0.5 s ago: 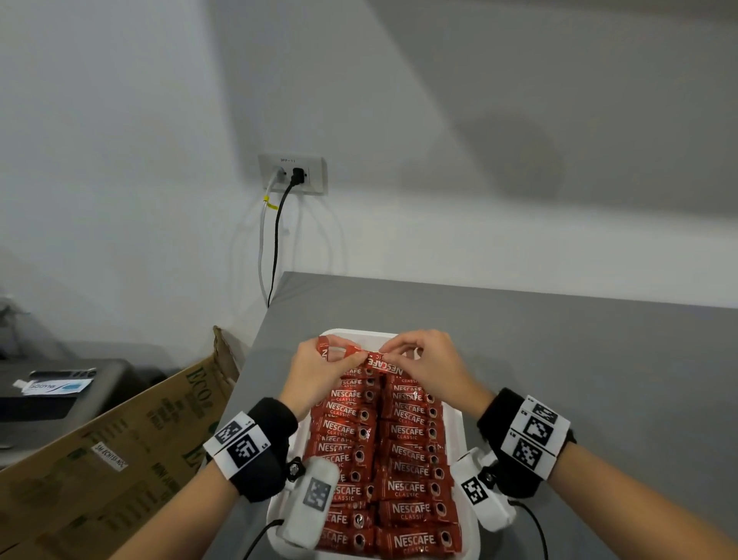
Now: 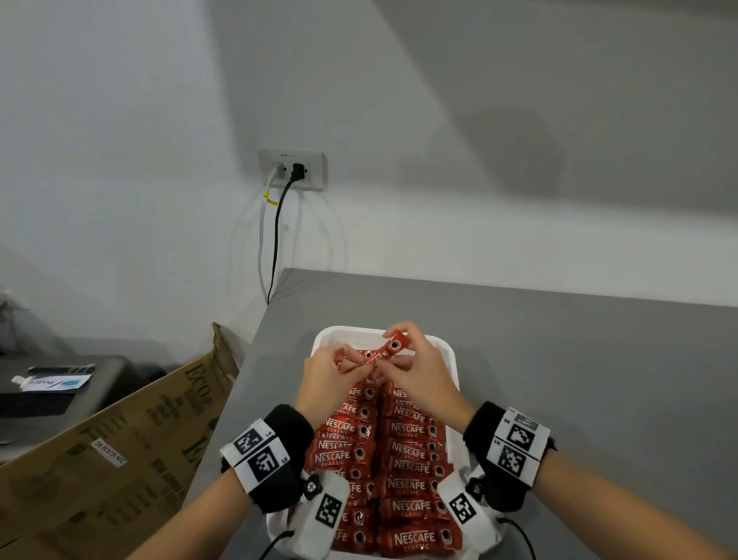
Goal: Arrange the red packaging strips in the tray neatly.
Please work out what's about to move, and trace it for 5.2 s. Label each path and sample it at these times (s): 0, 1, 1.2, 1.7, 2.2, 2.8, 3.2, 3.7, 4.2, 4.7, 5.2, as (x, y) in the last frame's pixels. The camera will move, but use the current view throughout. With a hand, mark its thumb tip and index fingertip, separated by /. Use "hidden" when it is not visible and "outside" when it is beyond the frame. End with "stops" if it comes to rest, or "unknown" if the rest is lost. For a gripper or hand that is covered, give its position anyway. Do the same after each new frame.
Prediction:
white plastic tray of red sachets: (378, 441) (378, 441) (378, 441) (378, 441) (378, 441) (378, 441) (380, 425) (393, 401) (399, 362) stops
red Nescafe sachet: (386, 350) (403, 358) (423, 312) stops
red Nescafe sachet: (343, 357) (344, 354) (336, 338) (361, 346) (348, 357) (349, 353) (372, 307) stops
left hand: (373, 364)/(366, 367) (359, 354)/(368, 353) (345, 336)/(361, 332) (348, 329)/(358, 339) (327, 344)/(324, 336) (320, 372)/(315, 350) (318, 385)/(309, 379) (328, 373)/(323, 371) (338, 353)/(344, 352) (337, 355)/(346, 360) (337, 355)/(345, 363)
right hand: (379, 356)/(386, 333) (416, 364)/(412, 367) (396, 342)/(391, 340) (372, 366)/(366, 357) (369, 362)/(367, 360) (365, 368)/(366, 371) (409, 362)/(406, 355) (456, 392)/(452, 391) (457, 356)/(453, 355) (427, 364)/(425, 351) (419, 377)/(414, 376)

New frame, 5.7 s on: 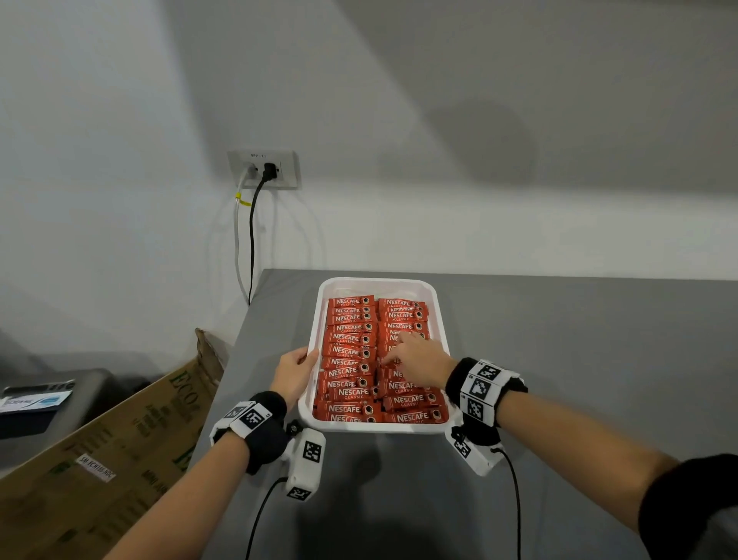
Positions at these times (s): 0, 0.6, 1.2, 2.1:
right hand: (399, 361)/(378, 356) (388, 406)/(394, 395) (388, 383)/(391, 377) (432, 364)/(428, 364)

